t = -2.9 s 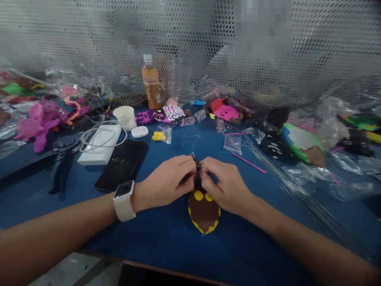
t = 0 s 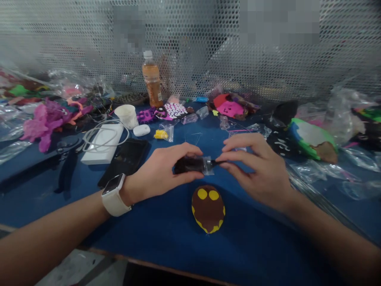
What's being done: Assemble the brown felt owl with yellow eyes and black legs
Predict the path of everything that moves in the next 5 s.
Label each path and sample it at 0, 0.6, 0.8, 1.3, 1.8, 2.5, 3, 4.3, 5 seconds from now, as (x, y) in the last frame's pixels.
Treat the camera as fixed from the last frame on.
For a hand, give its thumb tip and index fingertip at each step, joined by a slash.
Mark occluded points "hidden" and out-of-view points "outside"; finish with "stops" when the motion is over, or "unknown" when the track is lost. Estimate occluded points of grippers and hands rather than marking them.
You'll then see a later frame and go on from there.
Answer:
small plastic bag of black clay: (192, 165) (187, 159) (190, 163) (182, 151) (171, 148) stops
black clay pupil: (215, 163) (215, 157) (214, 161) (253, 131) (207, 168) hidden hidden hidden hidden
left hand: (202, 176)/(201, 159) (194, 167)/(195, 150) (196, 171)/(198, 157) (179, 156)/(185, 147) (199, 171)/(199, 161) (201, 179)/(203, 178) (192, 162)/(202, 159) (197, 177)/(200, 174) (195, 171)/(203, 167)
right hand: (220, 162)/(216, 163) (214, 162)/(213, 152) (208, 168)/(211, 158) (246, 132)/(251, 124) (208, 168)/(209, 166) (198, 184)/(207, 178) (229, 141)/(223, 144) (208, 171)/(207, 170) (210, 168)/(206, 166)

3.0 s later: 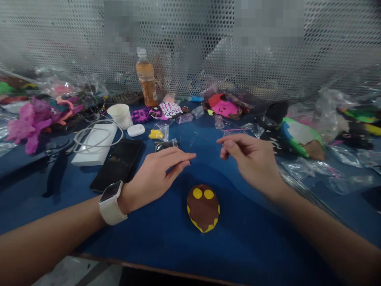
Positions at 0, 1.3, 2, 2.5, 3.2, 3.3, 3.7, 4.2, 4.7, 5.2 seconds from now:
left hand: (187, 162)/(197, 158) (192, 176)/(195, 173) (191, 170)/(198, 166) (195, 180)/(199, 179) (199, 192)/(206, 191) (199, 194)/(208, 190) (197, 192)/(202, 194) (197, 192)/(209, 194) (193, 191)/(198, 197) (191, 190)/(201, 197)
right hand: (224, 140)/(218, 143) (203, 170)/(202, 169) (205, 167)/(201, 165) stops

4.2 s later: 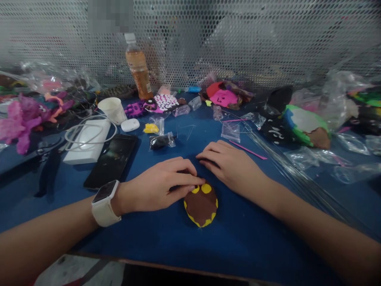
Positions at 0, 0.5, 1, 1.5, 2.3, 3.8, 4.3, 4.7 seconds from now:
left hand: (193, 186)/(205, 188) (189, 186)/(195, 192) (186, 185)/(197, 192) (186, 184)/(193, 193) (188, 189)/(196, 196) (196, 185)/(199, 188) (194, 174)/(202, 169) (191, 174)/(199, 165)
right hand: (203, 162)/(198, 161) (203, 162)/(198, 161) (203, 162)/(197, 160) (203, 162)/(197, 160) (203, 162)/(198, 160) (203, 160)/(197, 157) (192, 172)/(192, 155) (194, 175)/(190, 157)

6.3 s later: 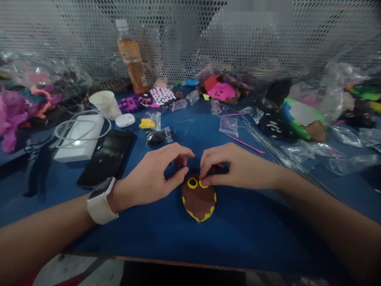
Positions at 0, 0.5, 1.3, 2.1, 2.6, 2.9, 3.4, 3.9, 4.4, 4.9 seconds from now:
left hand: (184, 168)/(193, 160) (185, 169)/(194, 163) (187, 173)/(195, 174) (192, 191)/(207, 193) (185, 178)/(195, 185) (188, 179)/(195, 180) (194, 188)/(194, 183) (192, 185)/(195, 182) (191, 188)/(195, 182) (172, 148)/(177, 136)
right hand: (203, 186)/(201, 182) (202, 180)/(201, 180) (208, 182)/(202, 181) (211, 186)/(205, 183) (205, 192)/(202, 186) (206, 183)/(201, 184) (204, 190)/(201, 184) (203, 188)/(201, 186) (205, 189)/(201, 184) (204, 191)/(201, 181)

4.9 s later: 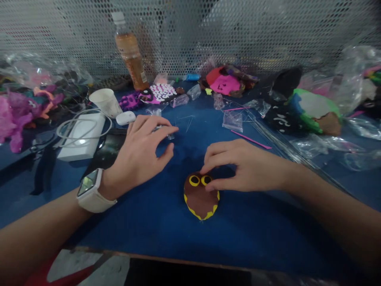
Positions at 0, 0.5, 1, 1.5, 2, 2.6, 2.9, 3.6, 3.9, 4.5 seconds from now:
small plastic bag of black clay: (161, 133) (180, 145) (182, 149) (184, 150) (165, 134) stops
small lump of black clay: hidden hidden (203, 144) (210, 144) (224, 116) (192, 161) (197, 162) (194, 178) (196, 164) (193, 173)
left hand: (173, 145)/(178, 132) (180, 152)/(186, 136) (181, 156)/(189, 135) (183, 154)/(190, 138) (164, 140)/(170, 117) (192, 163)/(187, 156) (190, 165)/(196, 163) (200, 195)/(198, 183) (195, 168)/(202, 163) (199, 186)/(190, 172)
right hand: (207, 189)/(203, 179) (205, 146)/(200, 141) (198, 157)/(196, 144) (208, 145)/(204, 145) (227, 112)/(220, 109) (197, 165)/(185, 161) (197, 169)/(201, 156) (208, 190)/(196, 186) (202, 167)/(199, 168) (208, 178)/(192, 183)

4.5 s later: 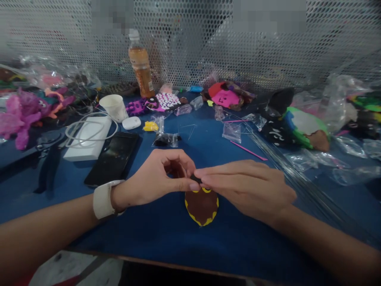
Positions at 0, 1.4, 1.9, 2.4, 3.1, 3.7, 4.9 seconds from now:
small lump of black clay: (196, 179) (194, 170) hidden hidden hidden hidden hidden
left hand: (201, 192)/(193, 178) (198, 175)/(195, 188) (175, 150)/(197, 158) (182, 156)/(199, 163) (197, 185)/(198, 194) (183, 165)/(191, 169) (183, 167)/(191, 171)
right hand: (210, 185)/(197, 188) (203, 182)/(198, 176) (213, 158)/(207, 154) (212, 157)/(204, 153) (226, 182)/(202, 164) (240, 191)/(207, 170) (225, 175)/(197, 156)

